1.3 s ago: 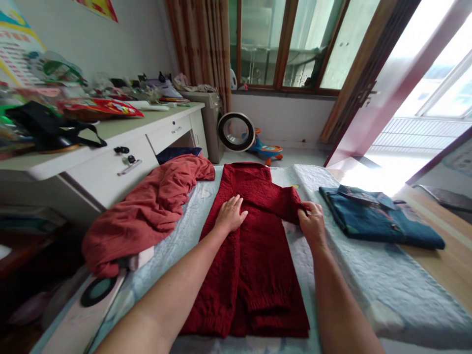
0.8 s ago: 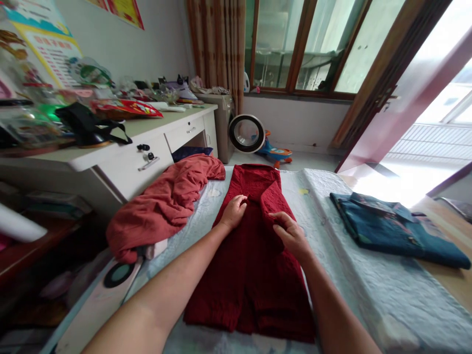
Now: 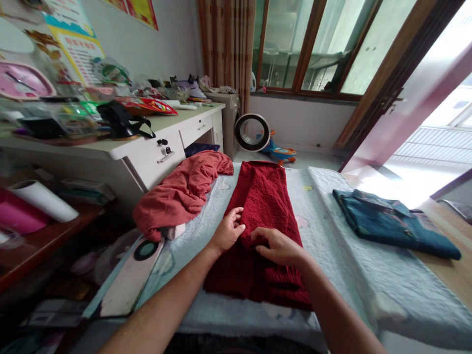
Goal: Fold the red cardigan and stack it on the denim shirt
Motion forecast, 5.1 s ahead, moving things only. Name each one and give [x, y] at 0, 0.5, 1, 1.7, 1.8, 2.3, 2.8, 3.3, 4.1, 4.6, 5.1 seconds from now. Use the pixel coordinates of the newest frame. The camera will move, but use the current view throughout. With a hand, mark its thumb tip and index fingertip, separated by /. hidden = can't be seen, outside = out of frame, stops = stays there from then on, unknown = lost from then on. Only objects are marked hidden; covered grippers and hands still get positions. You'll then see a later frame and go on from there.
left hand: [246, 226]/[246, 210] [238, 228]/[245, 220] [236, 234]/[240, 223] [235, 242]/[239, 228] [235, 244]/[240, 230] [231, 244]/[239, 229] [248, 263]/[252, 242] [258, 231]/[256, 214] [254, 229]/[255, 215] stops
right hand: [261, 248]/[251, 243] [275, 212]/[273, 210] [276, 216]/[274, 210] [272, 220]/[268, 211] [271, 220]/[268, 212] [271, 221]/[267, 212] [270, 221]/[268, 212] [267, 224]/[265, 212] [261, 225]/[258, 213] [258, 226]/[261, 212] [266, 221]/[270, 209]

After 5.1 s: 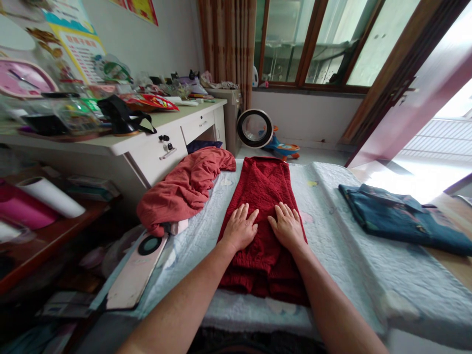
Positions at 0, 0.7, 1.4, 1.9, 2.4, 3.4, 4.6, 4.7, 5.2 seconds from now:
left hand: [256, 225]/[258, 210] [255, 224]/[257, 210] [254, 223]/[250, 207] [250, 221]/[248, 208] [244, 214]/[249, 206] [254, 225]/[258, 213] stops
right hand: [270, 217]/[273, 205] [255, 228]/[257, 212] unknown

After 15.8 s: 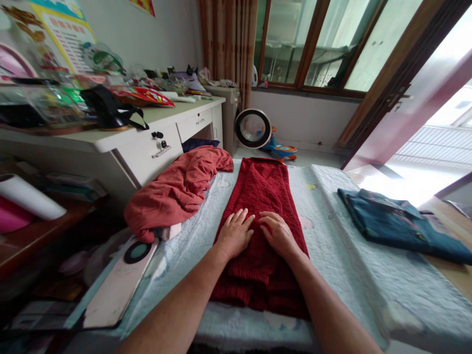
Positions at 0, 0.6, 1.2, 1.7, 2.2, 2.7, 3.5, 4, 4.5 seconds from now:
right hand: [263, 225]/[257, 223] [261, 231]/[257, 226] [260, 235]/[256, 222] [254, 247]/[256, 218] [258, 236]/[258, 216] [255, 241]/[254, 218] [262, 232]/[260, 228] [262, 236]/[258, 226] [258, 242]/[257, 220]

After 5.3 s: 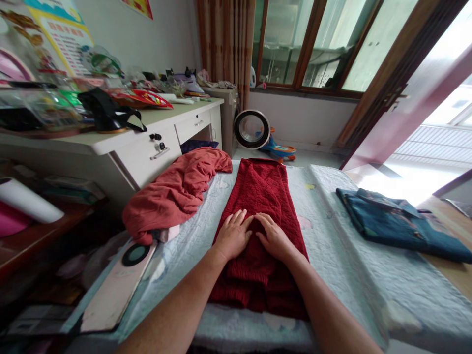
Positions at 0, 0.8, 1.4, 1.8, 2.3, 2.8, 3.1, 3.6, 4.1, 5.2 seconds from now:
right hand: [260, 233]/[252, 216] [254, 238]/[253, 215] [259, 233]/[253, 215] [253, 238]/[253, 215] [252, 239]/[252, 216] [250, 242]/[253, 215] [255, 234]/[254, 216] [257, 234]/[252, 221] [256, 234]/[254, 219] [255, 233]/[265, 213]

